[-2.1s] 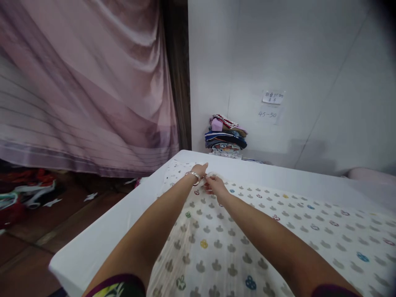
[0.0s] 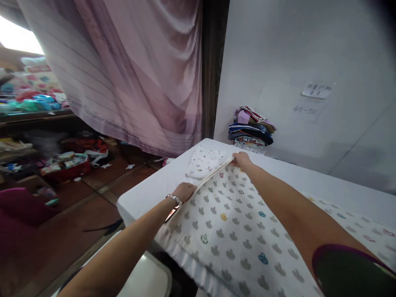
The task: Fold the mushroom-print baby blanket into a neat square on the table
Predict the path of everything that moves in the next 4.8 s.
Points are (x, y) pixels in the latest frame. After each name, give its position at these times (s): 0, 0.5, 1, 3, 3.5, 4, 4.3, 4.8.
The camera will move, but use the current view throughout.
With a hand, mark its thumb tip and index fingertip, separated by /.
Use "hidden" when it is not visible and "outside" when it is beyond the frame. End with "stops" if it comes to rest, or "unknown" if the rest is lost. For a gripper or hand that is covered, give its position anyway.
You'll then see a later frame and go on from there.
mushroom-print baby blanket: (266, 231) (253, 224) (248, 220) (251, 215) (252, 217) (247, 212) (251, 210) (261, 224)
left hand: (197, 187)/(193, 196) (192, 206)/(192, 207) (185, 205)/(184, 209) unknown
right hand: (232, 156)/(232, 154) (222, 156)/(221, 156) (220, 158)/(222, 154) (229, 156)/(227, 156) (226, 161)/(225, 162) (222, 158)/(221, 159) (228, 154)/(225, 152) (241, 161)/(238, 161)

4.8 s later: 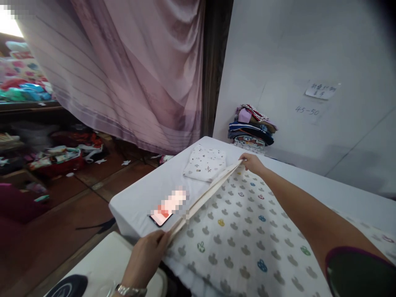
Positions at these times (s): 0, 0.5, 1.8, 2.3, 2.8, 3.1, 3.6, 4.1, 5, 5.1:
mushroom-print baby blanket: (263, 231) (266, 235) (244, 220) (255, 211) (274, 238) (282, 248) (283, 248) (271, 230) (261, 226) (261, 226)
left hand: (170, 231)/(168, 243) (164, 219)/(166, 221) (167, 225)/(169, 222) (164, 226)/(167, 221) (166, 224)/(166, 219) (164, 225)/(165, 223) (168, 229)/(166, 222) (163, 228)/(160, 234) (155, 232)/(157, 236) (156, 231)/(157, 236)
right hand: (243, 162)/(240, 162) (249, 163)/(243, 161) (221, 159)/(219, 158) (226, 197)/(221, 196) (229, 292)/(224, 288) (228, 294)/outside (227, 234)/(223, 240) (232, 211)/(238, 197) (210, 208)/(218, 192) (209, 209)/(217, 193)

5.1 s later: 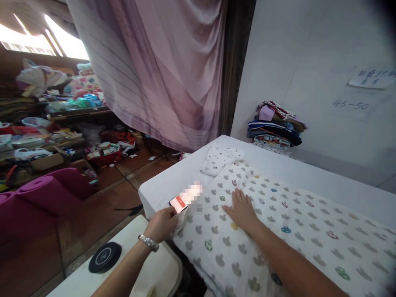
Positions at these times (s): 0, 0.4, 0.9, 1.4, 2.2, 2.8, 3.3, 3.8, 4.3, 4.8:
mushroom-print baby blanket: (282, 231) (279, 226) (264, 225) (266, 225) (268, 226) (268, 226) (271, 227) (271, 227) (298, 260) (334, 284)
left hand: (174, 218)/(175, 223) (175, 220)/(175, 224) (190, 213)/(188, 213) (189, 222)/(191, 224) (189, 209)/(188, 214) (192, 212)/(192, 220) (191, 212)/(191, 217) (188, 215)/(192, 210) (202, 235)/(208, 236) (219, 224)/(218, 224)
right hand: (224, 206)/(232, 191) (222, 189)/(227, 178) (230, 168)/(227, 162) (234, 167)/(232, 168) (229, 164)/(230, 166) (228, 166)/(228, 167) (229, 165)/(231, 167) (234, 163)/(234, 166) (256, 187)/(251, 186) (260, 200)/(254, 200)

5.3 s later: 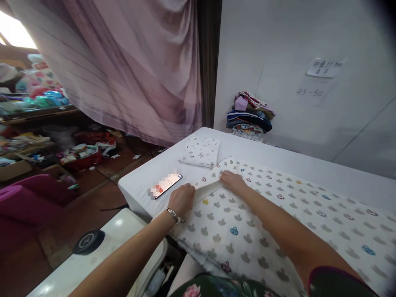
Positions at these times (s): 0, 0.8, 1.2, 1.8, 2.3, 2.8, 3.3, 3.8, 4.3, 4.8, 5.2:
mushroom-print baby blanket: (272, 223) (275, 223) (274, 229) (277, 228) (256, 213) (232, 198) (227, 191) (227, 186) (227, 184) (227, 184) (228, 187)
left hand: (194, 191)/(193, 196) (200, 201)/(198, 203) (198, 198)/(200, 199) (196, 194)/(199, 195) (183, 171)/(186, 171) (178, 176)/(182, 175) (178, 177)/(182, 178) (178, 178)/(182, 179) (178, 177)/(176, 182) (180, 179)/(179, 184) (181, 180)/(178, 185)
right hand: (222, 181)/(221, 183) (225, 185)/(223, 186) (223, 183)/(222, 185) (228, 179)/(226, 179) (230, 155)/(226, 155) (211, 145)/(208, 144) (212, 149)/(212, 148) (210, 145)/(212, 147) (211, 143)/(212, 145) stops

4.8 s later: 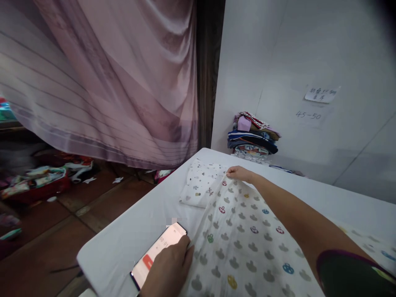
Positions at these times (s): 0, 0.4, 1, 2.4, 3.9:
mushroom-print baby blanket: (266, 252) (267, 256) (269, 269) (285, 291) (284, 288)
left hand: (191, 248)/(189, 256) (191, 246)/(187, 257) (170, 266)/(163, 288) outside (201, 214)/(203, 220)
right hand: (227, 176)/(227, 177) (225, 174)/(225, 175) (223, 178)/(223, 179) (208, 210)/(209, 213) (205, 214)/(204, 212)

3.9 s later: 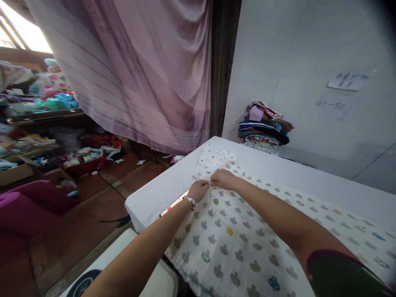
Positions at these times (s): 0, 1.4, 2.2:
mushroom-print baby blanket: (269, 238) (261, 226) (276, 238)
right hand: (212, 185)/(212, 184) (235, 159)/(233, 157) (246, 190)/(248, 180)

